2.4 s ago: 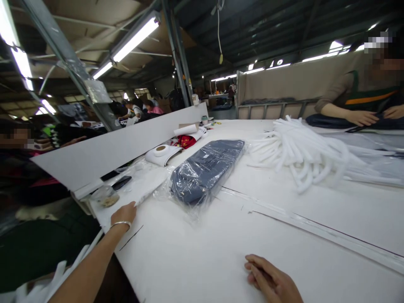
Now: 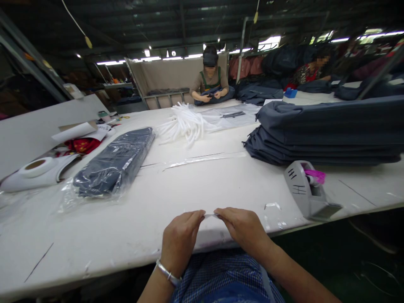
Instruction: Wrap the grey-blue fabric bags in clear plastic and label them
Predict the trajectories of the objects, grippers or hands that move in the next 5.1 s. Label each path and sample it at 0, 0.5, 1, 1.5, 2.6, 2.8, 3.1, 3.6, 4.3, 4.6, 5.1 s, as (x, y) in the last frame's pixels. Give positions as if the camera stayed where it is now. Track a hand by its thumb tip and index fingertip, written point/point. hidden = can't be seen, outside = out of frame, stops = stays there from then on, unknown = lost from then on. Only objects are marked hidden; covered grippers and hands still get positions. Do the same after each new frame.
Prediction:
strip of barcode labels: (210, 229) (213, 238) (212, 225) (209, 215) (203, 213) (205, 216) (202, 216) (188, 223) (188, 208) stops
left hand: (203, 220)/(205, 215) (206, 216)/(208, 207) (199, 221)/(207, 213) (200, 214)/(201, 206) (190, 208)/(184, 193) (192, 209)/(187, 194) (179, 207)/(178, 192) (175, 208)/(158, 190) (195, 219)/(187, 201) (193, 218)/(183, 201) (188, 221)/(187, 205)
right hand: (220, 217)/(211, 212) (224, 215)/(213, 208) (225, 206)/(213, 213) (219, 217)/(218, 201) (211, 215)/(211, 207) (209, 217)/(205, 207) (203, 202)/(197, 198) (195, 219)/(189, 210) (194, 217)/(193, 216) (194, 219)/(191, 219) (191, 222)/(187, 216)

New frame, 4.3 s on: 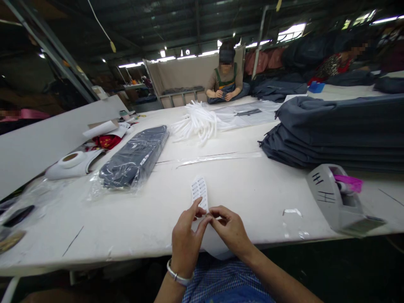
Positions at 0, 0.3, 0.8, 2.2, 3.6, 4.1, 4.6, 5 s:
strip of barcode labels: (202, 206) (202, 205) (201, 205) (202, 213) (176, 220) (85, 236) (110, 212) (106, 218)
single barcode sticker: hidden hidden hidden hidden (159, 229) (148, 226) (137, 224) (130, 222)
left hand: (209, 218)/(201, 199) (206, 217)/(197, 199) (202, 220)/(202, 203) (203, 222)/(208, 210) (149, 229)/(140, 217) unknown
right hand: (208, 216)/(206, 214) (207, 218)/(205, 217) (205, 221)/(201, 215) (210, 204)/(204, 214) (176, 200)/(176, 192) (83, 210)/(85, 191) (111, 202)/(109, 198) (133, 214)/(133, 209)

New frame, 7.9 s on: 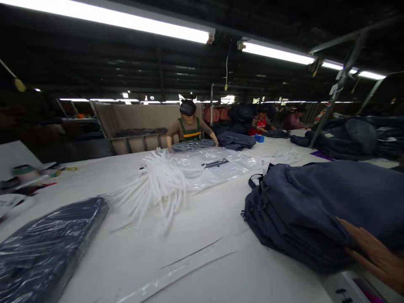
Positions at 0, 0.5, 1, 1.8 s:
right hand: (350, 252)/(341, 226) (343, 243)/(334, 222) outside/(273, 284) outside/(259, 296)

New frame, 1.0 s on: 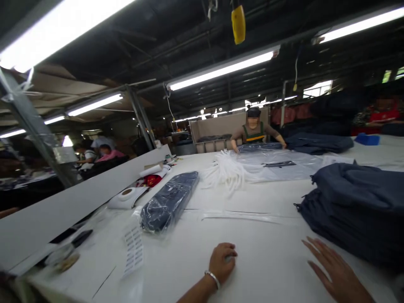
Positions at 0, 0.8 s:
right hand: (314, 269)/(307, 246) (302, 271)/(296, 257)

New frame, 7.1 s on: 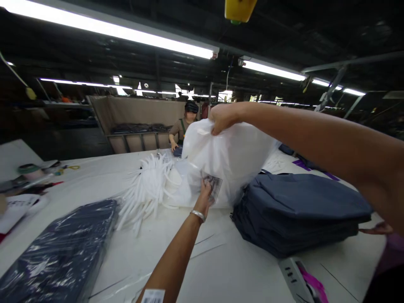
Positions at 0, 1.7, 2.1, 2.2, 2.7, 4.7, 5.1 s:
stack of clear plastic bags: (221, 160) (167, 289) (187, 289) (188, 261) (188, 263) (194, 288) (194, 288)
grey-blue fabric bag: (306, 195) (306, 195) (306, 195) (306, 195) (306, 195) (306, 195) (281, 186)
right hand: (206, 105)/(214, 118) (216, 220)/(220, 213) (245, 248)/(246, 247) (248, 249)/(250, 250) (250, 255)/(254, 254) (331, 218)/(327, 215) (328, 208)/(318, 207)

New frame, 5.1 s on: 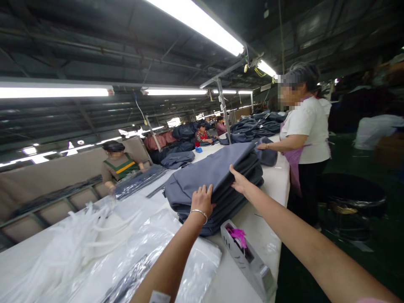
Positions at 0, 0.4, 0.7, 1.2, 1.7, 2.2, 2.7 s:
grey-blue fabric bag: (211, 171) (206, 171) (174, 168) outside outside outside outside
left hand: (215, 205)/(212, 185) (196, 203)/(201, 179) (114, 234)/(120, 191) unknown
right hand: (229, 167)/(227, 170) (216, 159)/(215, 160) (171, 167)/(175, 163) unknown

